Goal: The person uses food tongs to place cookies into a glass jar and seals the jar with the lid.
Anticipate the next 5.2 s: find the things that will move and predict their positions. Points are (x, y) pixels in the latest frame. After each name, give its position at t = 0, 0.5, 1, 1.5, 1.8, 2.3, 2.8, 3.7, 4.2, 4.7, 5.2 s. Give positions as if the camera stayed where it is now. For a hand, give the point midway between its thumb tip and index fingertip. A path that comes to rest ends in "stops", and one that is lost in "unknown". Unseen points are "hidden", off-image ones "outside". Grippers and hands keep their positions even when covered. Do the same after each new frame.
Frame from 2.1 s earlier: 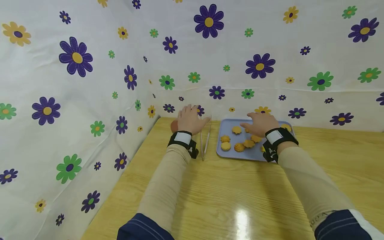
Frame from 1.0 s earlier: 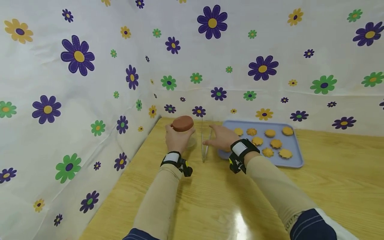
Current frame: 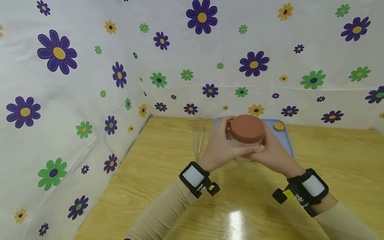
clear glass jar: (245, 146) (256, 183) (256, 181) (256, 177) hidden hidden hidden hidden (255, 174) stops
reddish-brown jar lid: (247, 129) (259, 167) (258, 165) (258, 162) (255, 159) (254, 160) (254, 163) (253, 161) (275, 139) (297, 157) (292, 171)
left hand: (238, 132) (253, 166) (253, 164) (251, 165) (253, 166) (249, 164) (251, 171) (251, 168) (250, 169) stops
right hand: (234, 135) (244, 168) (245, 166) (245, 158) (237, 157) (236, 160) (237, 171) (238, 167) (256, 142) (282, 157) (277, 167)

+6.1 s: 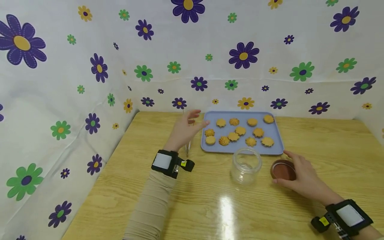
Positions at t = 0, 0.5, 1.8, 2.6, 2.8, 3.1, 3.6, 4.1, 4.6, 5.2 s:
metal food tongs: (188, 135) (188, 129) (202, 97) (288, 113) (289, 116) (307, 110) (302, 115) (296, 134) (288, 146) (287, 150)
left hand: (199, 118) (187, 131) (195, 113) (263, 141) (264, 148) (247, 145) (242, 159) (240, 162) stops
right hand: (268, 162) (268, 165) (270, 148) (253, 127) (256, 128) (274, 119) (283, 119) (283, 138) (278, 148) (276, 152)

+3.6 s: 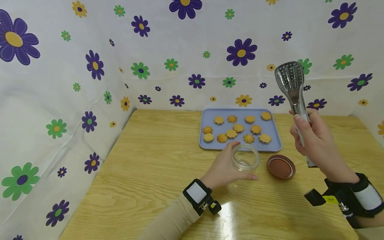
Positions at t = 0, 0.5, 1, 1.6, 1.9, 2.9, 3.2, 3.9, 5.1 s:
metal food tongs: (299, 112) (294, 131) (286, 144) (284, 147) (285, 146) (283, 136) (280, 151) (273, 161) (282, 129)
pale flower-shaped cookie: (265, 139) (265, 139) (265, 139) (264, 138) (264, 137) (257, 122) (252, 138) (246, 149) hidden
right hand: (281, 117) (281, 135) (276, 146) (274, 150) (274, 148) (278, 142) (274, 155) (268, 163) (275, 135)

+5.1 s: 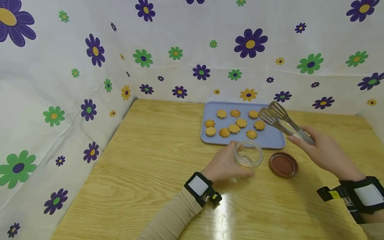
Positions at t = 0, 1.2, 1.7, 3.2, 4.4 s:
metal food tongs: (289, 127) (276, 135) (276, 135) (282, 130) (276, 159)
golden round cookie: (260, 125) (260, 125) (260, 125) (258, 113) (249, 146)
right hand: (280, 133) (267, 139) (267, 139) (273, 135) (270, 162)

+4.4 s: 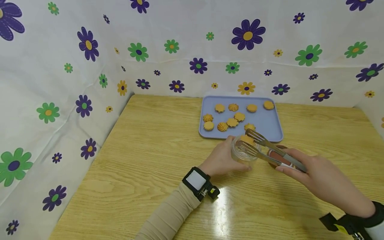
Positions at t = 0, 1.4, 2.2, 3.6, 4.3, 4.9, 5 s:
metal food tongs: (273, 153) (279, 127) (269, 134) (278, 128) (285, 140) (278, 150) (278, 150)
golden ridged cookie: (250, 127) (250, 127) (250, 127) (256, 116) (257, 126) (250, 137) (249, 137)
right hand: (268, 156) (269, 133) (261, 136) (269, 133) (279, 146) (273, 154) (273, 154)

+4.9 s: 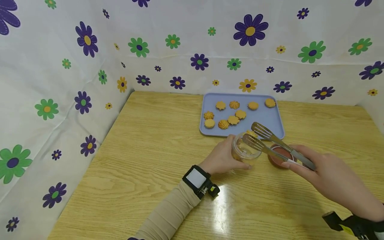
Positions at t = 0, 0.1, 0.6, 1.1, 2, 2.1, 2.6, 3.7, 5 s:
metal food tongs: (280, 148) (280, 148) (279, 148) (280, 139) (262, 115) (260, 114) (259, 120) (257, 120) (265, 119)
golden ridged cookie: (251, 135) (251, 135) (243, 145) stops
scalloped yellow cookie: (241, 114) (241, 114) (241, 114) (241, 114) (241, 114) (241, 114) (241, 114) (242, 113) (248, 107)
right hand: (275, 152) (275, 153) (274, 153) (273, 145) (254, 120) (252, 121) (251, 123) (251, 124) (257, 124)

